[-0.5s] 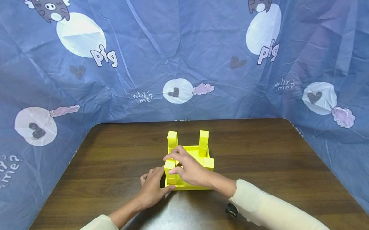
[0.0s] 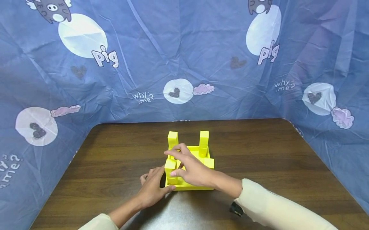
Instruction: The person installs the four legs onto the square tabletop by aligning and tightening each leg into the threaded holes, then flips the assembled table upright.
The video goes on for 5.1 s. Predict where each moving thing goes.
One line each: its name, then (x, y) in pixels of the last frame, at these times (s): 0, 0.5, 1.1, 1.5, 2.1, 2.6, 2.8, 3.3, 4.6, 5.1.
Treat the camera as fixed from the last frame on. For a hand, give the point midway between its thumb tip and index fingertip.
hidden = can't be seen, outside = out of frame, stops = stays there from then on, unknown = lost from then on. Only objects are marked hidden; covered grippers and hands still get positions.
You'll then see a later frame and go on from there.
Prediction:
yellow square toy table: (190, 168) (190, 168) (190, 168) (190, 168) (190, 168) (189, 168) (190, 169) (191, 169) (196, 174) (196, 165)
yellow table leg: (171, 171) (171, 171) (171, 171) (171, 171) (171, 171) (171, 171) (171, 172) (172, 174) (172, 158) (172, 140)
left hand: (172, 172) (160, 168) (162, 162) (164, 161) (168, 168) (167, 168) (163, 166) (159, 161) (165, 171) (166, 169)
right hand: (167, 160) (187, 147) (207, 144) (210, 155) (209, 166) (208, 166) (210, 164) (214, 160) (220, 168) (219, 161)

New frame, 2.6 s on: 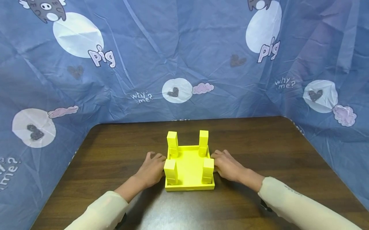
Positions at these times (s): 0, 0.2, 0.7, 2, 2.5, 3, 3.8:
yellow square toy table: (189, 168) (189, 169) (191, 169) (195, 174) (196, 166) (194, 163) (195, 156)
yellow table leg: (171, 172) (171, 173) (171, 175) (171, 159) (171, 140) (171, 132) hidden
left hand: (166, 168) (163, 166) (158, 162) (165, 172) (165, 170) (168, 165) (167, 157)
right hand: (208, 165) (210, 164) (214, 160) (220, 168) (218, 162) (218, 159) (218, 151)

